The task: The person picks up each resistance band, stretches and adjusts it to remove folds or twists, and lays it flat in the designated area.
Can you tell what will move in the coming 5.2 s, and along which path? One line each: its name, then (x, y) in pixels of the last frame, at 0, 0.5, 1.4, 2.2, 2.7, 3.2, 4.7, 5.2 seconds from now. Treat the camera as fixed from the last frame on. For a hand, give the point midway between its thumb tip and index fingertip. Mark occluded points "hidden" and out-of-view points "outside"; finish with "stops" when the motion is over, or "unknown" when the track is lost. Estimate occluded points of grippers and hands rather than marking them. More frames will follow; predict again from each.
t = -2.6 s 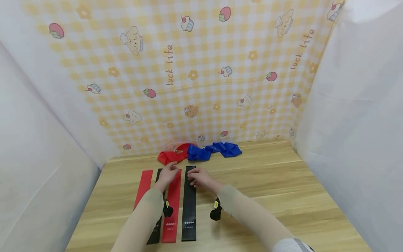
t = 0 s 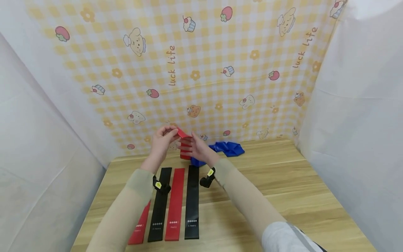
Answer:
red resistance band: (185, 141) (195, 138) (208, 175) (194, 199) (194, 199) (199, 190) (205, 181) (208, 183)
left hand: (174, 129) (181, 134) (179, 165) (180, 175) (177, 176) (172, 172) (177, 201) (188, 213)
right hand: (184, 135) (194, 133) (225, 153) (210, 192) (209, 193) (211, 177) (225, 152) (222, 150)

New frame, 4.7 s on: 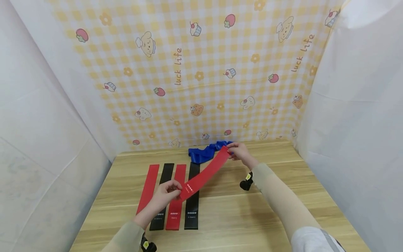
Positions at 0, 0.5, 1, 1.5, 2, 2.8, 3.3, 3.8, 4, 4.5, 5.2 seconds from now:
red resistance band: (205, 175) (208, 177) (209, 180) (209, 183) (208, 184) (208, 186) (207, 188) (208, 190) stops
left hand: (179, 191) (189, 203) (198, 212) (204, 218) (206, 223) stops
right hand: (226, 149) (223, 147) (219, 147) (214, 148) (210, 150) (208, 153) (207, 156) (207, 158) (207, 159) (206, 162) (205, 163)

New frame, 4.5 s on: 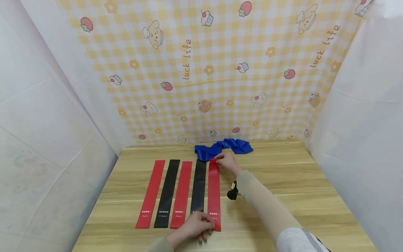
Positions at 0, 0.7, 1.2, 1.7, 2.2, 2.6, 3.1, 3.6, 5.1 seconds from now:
blue resistance band: (207, 152) (207, 152) (207, 152) (207, 152) (207, 152) (208, 144) (208, 139) (208, 139) (213, 172)
left hand: (213, 229) (213, 227) (204, 176) (207, 168) (205, 159) (202, 138) (205, 123) (200, 117) (175, 158)
right hand: (213, 161) (211, 162) (214, 162) (215, 162) (214, 161) (214, 152) (207, 148) (212, 153) (240, 166)

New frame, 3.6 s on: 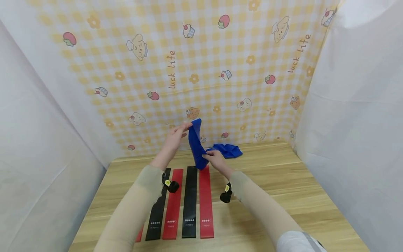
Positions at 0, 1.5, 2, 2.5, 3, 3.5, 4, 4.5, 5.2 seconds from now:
blue resistance band: (196, 145) (202, 177) (203, 185) (206, 196) (206, 204) stops
left hand: (186, 123) (163, 165) (164, 176) (173, 194) (173, 205) stops
right hand: (201, 158) (228, 169) (231, 180) (232, 187) (230, 195) (228, 194) (229, 190) (236, 192) (239, 199)

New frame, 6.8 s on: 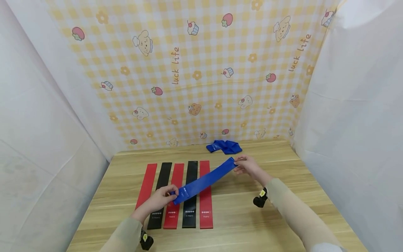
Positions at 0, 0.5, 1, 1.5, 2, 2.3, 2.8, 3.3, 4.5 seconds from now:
blue resistance band: (205, 182) (206, 181) (207, 180) (209, 180) (211, 181) (213, 181) (216, 182) (218, 184) (219, 187)
left hand: (175, 197) (178, 202) (182, 206) (188, 210) (195, 212) (200, 214) (207, 216) (213, 220) (218, 222)
right hand: (233, 162) (230, 158) (227, 154) (225, 151) (223, 148) (222, 148) (220, 148) (219, 149) (216, 153)

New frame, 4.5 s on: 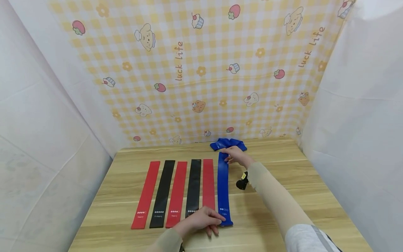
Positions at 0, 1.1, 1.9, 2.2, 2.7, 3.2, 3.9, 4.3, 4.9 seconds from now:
right hand: (220, 152) (218, 156) (217, 160) (216, 160) (219, 159) (228, 152) (226, 152) (225, 149) (225, 134)

